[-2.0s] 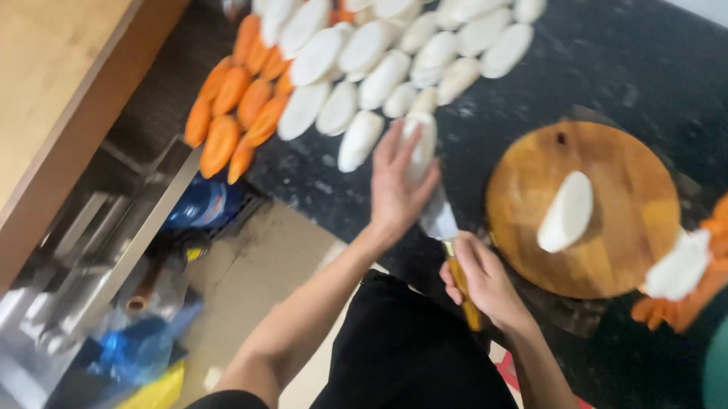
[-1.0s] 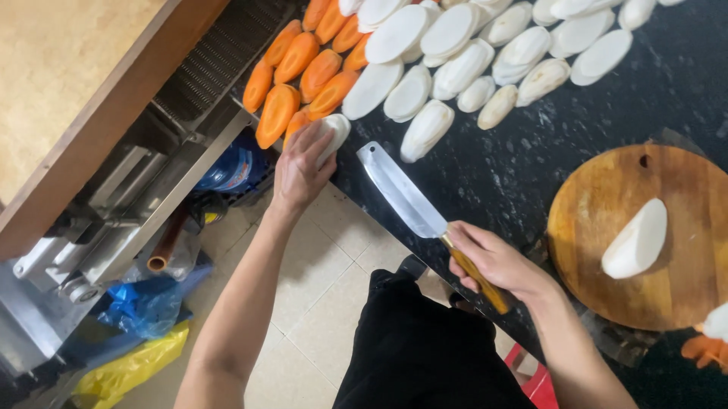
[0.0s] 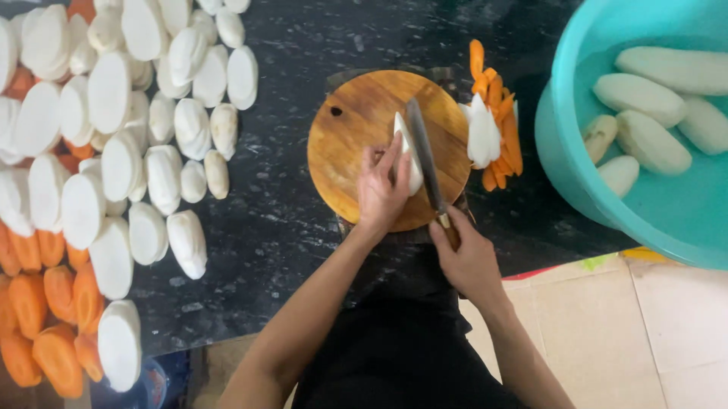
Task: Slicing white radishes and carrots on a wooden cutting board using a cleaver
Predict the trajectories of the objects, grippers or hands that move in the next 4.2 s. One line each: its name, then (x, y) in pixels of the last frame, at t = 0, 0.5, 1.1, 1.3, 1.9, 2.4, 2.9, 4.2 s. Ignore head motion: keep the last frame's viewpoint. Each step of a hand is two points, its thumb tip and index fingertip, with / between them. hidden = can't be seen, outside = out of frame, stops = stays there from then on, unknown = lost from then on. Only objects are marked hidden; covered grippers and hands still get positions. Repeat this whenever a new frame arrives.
cleaver with wooden handle: (428, 168) (431, 162) (435, 143) (433, 143) (435, 164) (431, 154) (440, 154) (426, 154)
angle-cut white radish chunk: (407, 155) (415, 150) (419, 150) stops
left hand: (408, 156)/(399, 135) (420, 147)/(410, 140) (424, 148)/(415, 148) stops
right hand: (429, 223)/(440, 203) (430, 223)/(438, 198) (444, 195)/(443, 186) (441, 197)/(441, 186) (447, 220)/(445, 213) (435, 203)/(438, 200) (448, 199)/(448, 194) (432, 203)/(433, 198)

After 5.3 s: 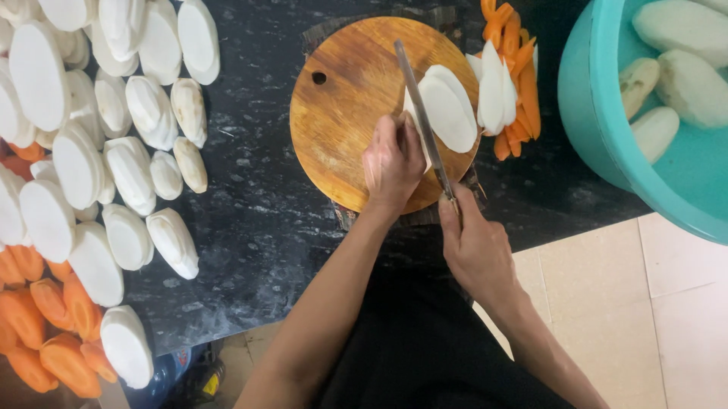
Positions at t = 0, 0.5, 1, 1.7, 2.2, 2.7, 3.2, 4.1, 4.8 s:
cleaver with wooden handle: (428, 136) (433, 153) (421, 136) (498, 154) (489, 168) (430, 187) (241, 266) (342, 165) (437, 141)
angle-cut white radish chunk: (413, 125) (412, 120) (410, 117) (389, 143) (389, 143) (389, 143) (389, 143) (389, 143) (421, 122)
stack of long oval radish slices: (448, 109) (448, 109) (448, 109) (455, 124) (444, 113) (384, 102) (146, 238) (105, 240) (105, 240)
left hand: (413, 123)/(409, 129) (414, 124)/(410, 129) (414, 122)/(410, 126) (447, 141)/(427, 107) (472, 131)/(425, 90) (410, 128)/(379, 91) (185, 244)/(158, 242) (265, 180)/(263, 172) (426, 152)/(409, 118)
right hand: (439, 202)/(438, 185) (445, 220)/(446, 210) (429, 189)/(432, 180) (512, 212)/(510, 197) (508, 212)/(487, 206) (443, 201)/(423, 198) (255, 271)/(258, 279) (378, 204)/(369, 207) (439, 200)/(442, 177)

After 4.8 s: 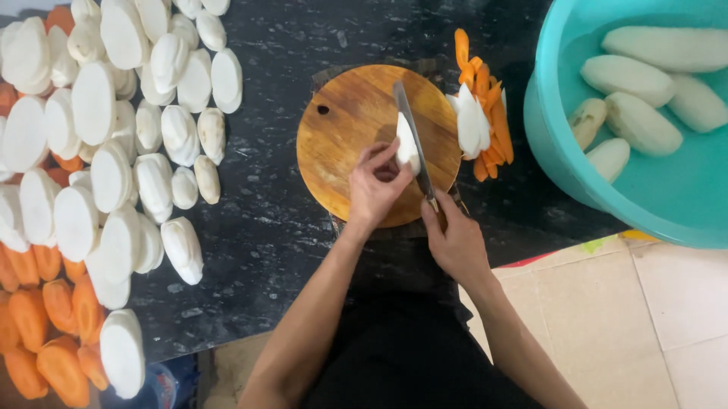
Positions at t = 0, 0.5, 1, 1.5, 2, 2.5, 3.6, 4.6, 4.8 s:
cleaver with wooden handle: (417, 153) (423, 156) (424, 149) (431, 139) (425, 145) (427, 165) (425, 148) (415, 152) (414, 148)
right hand: (420, 202)/(424, 187) (422, 206)/(431, 180) (427, 197)/(428, 184) (438, 195)/(439, 183) (429, 197)/(434, 185) (433, 224)/(435, 210) (429, 202)/(434, 191) (420, 199)/(426, 193) (419, 193)/(423, 187)

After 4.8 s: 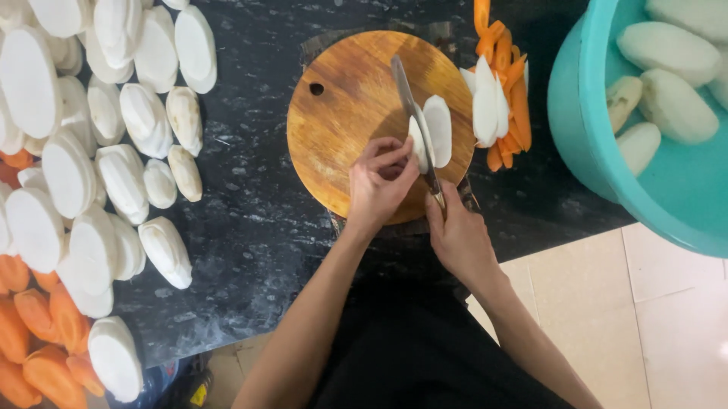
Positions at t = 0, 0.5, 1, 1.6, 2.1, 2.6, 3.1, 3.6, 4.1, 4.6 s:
cleaver with wooden handle: (421, 142) (441, 149) (436, 153) (433, 151) (432, 150) (430, 156) (429, 163) (423, 151) (431, 154) (431, 170)
right hand: (426, 196)/(430, 185) (441, 214)/(446, 195) (440, 218)/(443, 199) (438, 219)/(441, 199) (438, 219)/(441, 198) (437, 223)/(441, 203) (433, 229)/(438, 214) (427, 207)/(429, 194) (435, 221)/(439, 202) (436, 239)/(439, 218)

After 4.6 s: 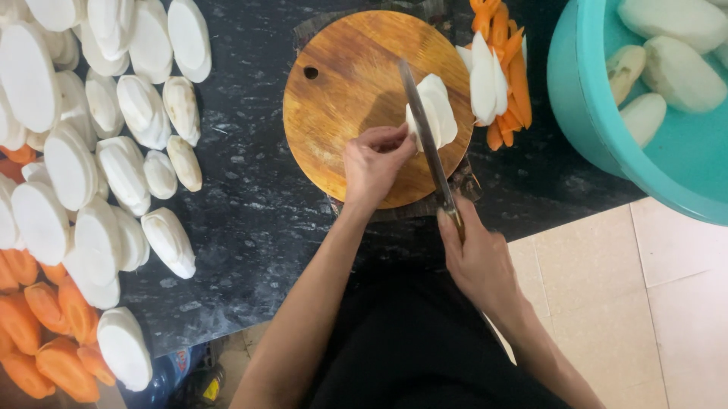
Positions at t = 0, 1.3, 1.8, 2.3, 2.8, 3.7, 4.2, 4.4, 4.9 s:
cleaver with wooden handle: (430, 148) (478, 151) (480, 167) (467, 164) (447, 159) (464, 179) (271, 165) (186, 151) (189, 137)
angle-cut white radish chunk: (412, 125) (416, 123) (418, 123) (304, 127) (196, 220) (192, 215) stops
stack of small radish slices: (437, 111) (437, 111) (437, 111) (437, 111) (437, 111) (438, 106) (176, 107) (92, 101) (76, 81)
left hand: (423, 139)/(407, 128) (415, 138)/(404, 128) (439, 138)/(413, 110) (316, 158)/(304, 126) (206, 232)/(189, 220) (455, 133)/(436, 102) (222, 123)/(201, 113) (140, 111)/(132, 105) (110, 104)/(111, 106)
right hand: (437, 216)/(440, 197) (487, 207)/(475, 209) (487, 221)/(474, 226) (478, 217)/(474, 224) (462, 212)/(468, 233) (481, 219)/(471, 206) (301, 182)/(299, 169) (213, 165)/(215, 155) (223, 153)/(225, 146)

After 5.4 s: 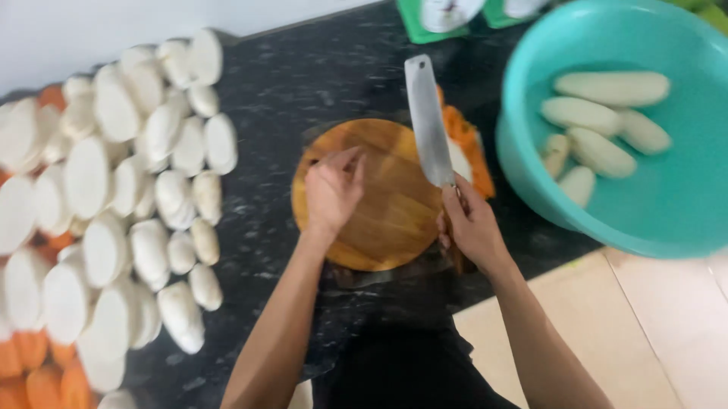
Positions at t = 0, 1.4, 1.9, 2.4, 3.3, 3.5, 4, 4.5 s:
cleaver with wooden handle: (433, 142) outside outside (543, 119) (410, 200) (405, 203) (401, 198) (409, 214)
small blemished peeled radish: (554, 156) (565, 149) (637, 100) (408, 164) (376, 202) (381, 201) stops
left hand: (363, 158)/(360, 151) (558, 150)/(540, 152) (633, 96)/(603, 80) (391, 158)/(410, 107) (376, 190)/(359, 180) (383, 191)/(365, 180) stops
right hand: (445, 188)/(442, 175) (725, 168)/(708, 150) outside (538, 183)/(533, 186) (422, 242)/(423, 225) (419, 241)/(417, 219) (425, 239)/(417, 224) (431, 256)/(427, 243)

